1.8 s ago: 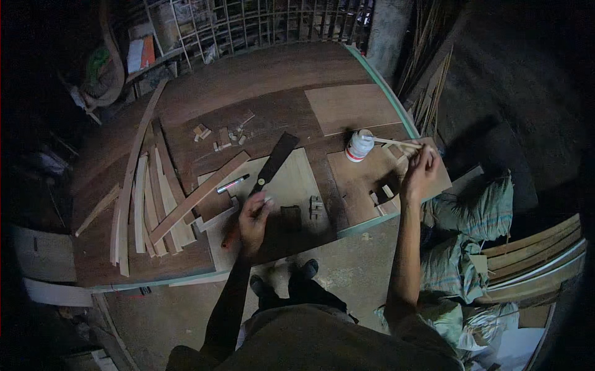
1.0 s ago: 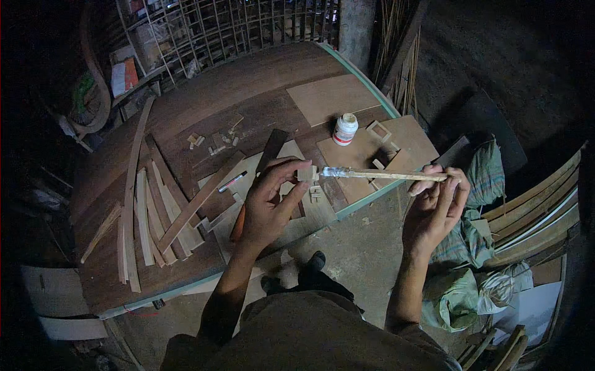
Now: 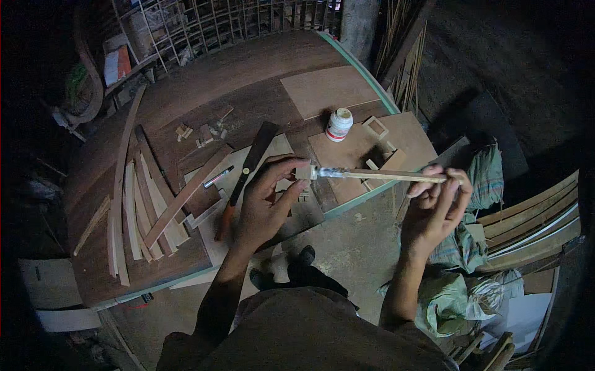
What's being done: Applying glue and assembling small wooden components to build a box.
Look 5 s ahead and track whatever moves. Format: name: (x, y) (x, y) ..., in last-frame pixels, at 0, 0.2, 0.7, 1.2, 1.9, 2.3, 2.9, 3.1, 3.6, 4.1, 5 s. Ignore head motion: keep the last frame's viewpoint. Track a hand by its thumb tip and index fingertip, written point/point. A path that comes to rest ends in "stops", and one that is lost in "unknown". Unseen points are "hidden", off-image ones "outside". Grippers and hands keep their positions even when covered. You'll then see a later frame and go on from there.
wooden glue applicator stick: (381, 175) (378, 173) (366, 175) (296, 203) (249, 217) (247, 219) (248, 218) (250, 218) (251, 217) (247, 213) (326, 221)
small pale wooden block: (304, 172) (308, 168) (298, 175) (221, 214) hidden hidden hidden hidden hidden hidden (265, 214)
left hand: (301, 186)/(302, 165) (309, 182)/(309, 159) (297, 186)/(296, 167) (226, 221)/(223, 212) (244, 238)/(243, 230) (247, 235)/(245, 227) (244, 237)/(242, 229) (245, 236)/(242, 228) (244, 234)/(240, 226) (232, 231)/(230, 226) (263, 227)/(258, 205)
right hand: (455, 185)/(451, 170) (458, 182)/(455, 166) (440, 183)/(441, 165) (337, 200)/(335, 192) (256, 211)/(258, 208) (253, 214)/(255, 209) (254, 217)/(255, 213) (257, 216)/(256, 210) (255, 221)/(255, 212) (256, 212)/(257, 207) (384, 239)/(380, 225)

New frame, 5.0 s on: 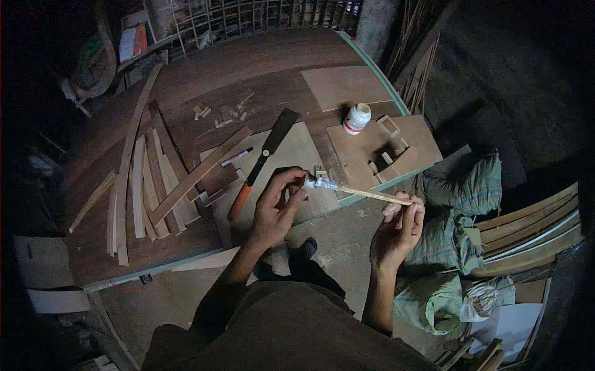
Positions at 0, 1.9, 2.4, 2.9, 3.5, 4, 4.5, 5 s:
small pale wooden block: (308, 182) (341, 158) (325, 169) (323, 174) (317, 176) (324, 176) (322, 176) (323, 183)
left hand: (304, 194)/(300, 173) (336, 167)/(334, 145) (320, 184)/(315, 160) (319, 191)/(310, 168) (316, 189)/(308, 167) (318, 193)/(311, 174) (318, 189)/(313, 166) (317, 198)/(311, 174)
right hand: (416, 210)/(412, 198) (356, 186)/(355, 163) (330, 207)/(333, 182) (339, 203)/(346, 175) (333, 207)/(343, 178) (335, 209)/(339, 177) (347, 216)/(336, 182) (364, 215)/(341, 182)

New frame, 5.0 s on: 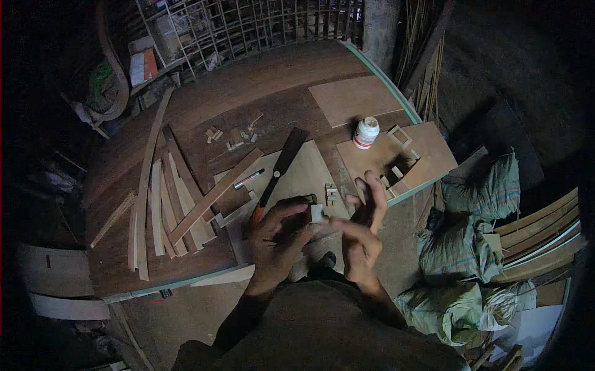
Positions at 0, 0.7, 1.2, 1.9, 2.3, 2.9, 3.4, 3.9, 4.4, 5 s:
small pale wooden block: (315, 213) (318, 218) (322, 221) (316, 216) (319, 219) (252, 223) (240, 213) (227, 202) (199, 195) (233, 204)
small flat square wooden plate: hidden hidden hidden hidden hidden hidden hidden (254, 222) (255, 232) (298, 253)
left hand: (310, 229)/(304, 206) (312, 234)/(302, 218) (316, 236)/(310, 212) (310, 233)/(305, 216) (312, 234)/(309, 219) (257, 227)/(256, 220) (269, 239)/(266, 235) (231, 205)/(230, 198) (201, 203)/(214, 178) (266, 236)/(295, 215)
right hand: (347, 248)/(328, 215) (348, 257)/(325, 233) (349, 247)/(340, 211) (344, 253)/(330, 221) (353, 242)/(323, 220) (301, 239)/(302, 225) (280, 226)/(282, 209) (258, 233)/(274, 199) (256, 266)/(262, 231) (295, 288)/(307, 250)

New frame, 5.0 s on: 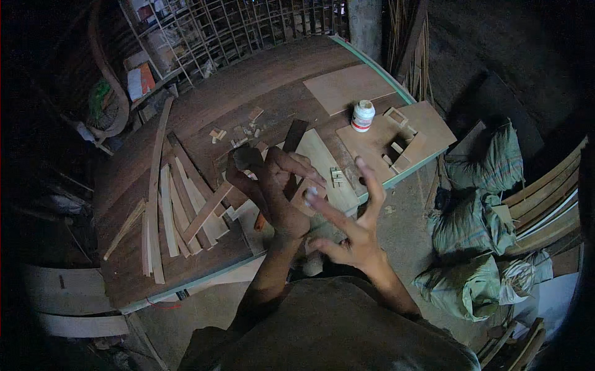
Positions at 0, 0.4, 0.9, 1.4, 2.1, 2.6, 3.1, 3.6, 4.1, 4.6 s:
small pale wooden block: (246, 156) (258, 148) (269, 141) (281, 116) (337, 142) (347, 164) (328, 174) (327, 173) (328, 172) (334, 161)
small flat square wooden plate: (309, 196) (314, 193) (286, 165) (288, 150) (332, 195) (307, 177) (308, 167) (313, 167) (314, 165) (325, 150)
left hand: (278, 177)/(302, 165) (278, 161)/(311, 165) (262, 145)/(279, 137) (277, 121)/(287, 124) (334, 156)/(332, 131) (284, 149)/(273, 133) (291, 163)/(270, 134) (297, 161)/(300, 148) (300, 157)/(298, 145) (308, 159)/(309, 144)
right hand: (309, 242)/(317, 198) (325, 243)/(329, 200) (396, 169)/(350, 154) (328, 203)/(319, 180) (351, 150)/(347, 124) (355, 170)/(354, 156) (337, 189)/(341, 168) (333, 190)/(339, 169) (334, 188)/(339, 167) (336, 179)/(348, 160)

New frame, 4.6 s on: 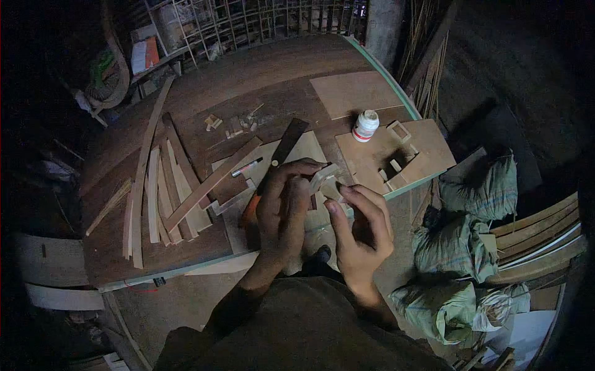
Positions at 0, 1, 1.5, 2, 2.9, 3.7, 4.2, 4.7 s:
small pale wooden block: (330, 189) (330, 195) (331, 195) (328, 195) (327, 211) stops
small flat square wooden plate: (322, 176) (325, 179) (326, 179) (325, 180) (327, 196) (321, 190) stops
left hand: (302, 185)/(305, 165) (331, 220)/(305, 175) (330, 219)/(307, 180) (332, 219)/(307, 175) (329, 229)/(316, 184) (324, 222)/(313, 179) (324, 229)/(312, 187) (322, 227)/(308, 186)
right hand: (329, 209)/(346, 191) (333, 217)/(348, 199) (337, 217)/(348, 200) (332, 219)/(345, 197) (331, 230)/(340, 213) (324, 224)/(335, 205) (323, 228)/(330, 200) (326, 239)/(336, 196)

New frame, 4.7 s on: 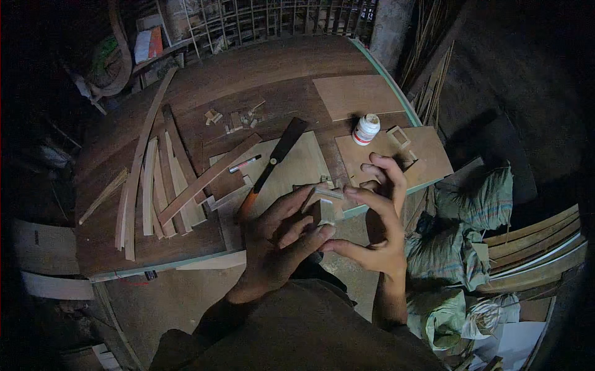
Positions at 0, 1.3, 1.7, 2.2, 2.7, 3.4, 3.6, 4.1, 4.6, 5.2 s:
small pale wooden block: (325, 212) (312, 203) (320, 204) (327, 209) (327, 209) (323, 182) (325, 173) (325, 174) (331, 179) (343, 216)
small flat square wooden plate: (326, 196) (325, 191) (332, 193) (337, 197) (336, 195) (335, 180) (332, 175) (333, 173) (336, 173) (341, 200)
left hand: (324, 230)/(310, 188) (299, 216)/(316, 188) (308, 219)/(330, 185) (324, 223)/(328, 204) (323, 222)/(327, 192) (309, 193)/(324, 179) (306, 171)/(329, 168) (311, 174)/(329, 168) (324, 186)/(335, 175) (345, 240)/(338, 191)
right hand: (327, 242)/(340, 200) (303, 279)/(339, 218) (315, 278)/(332, 212) (355, 272)/(361, 195) (326, 271)/(340, 202) (363, 255)/(358, 193) (333, 247)/(342, 209) (330, 228)/(335, 189) (383, 215)/(378, 176) (416, 228)/(362, 202)

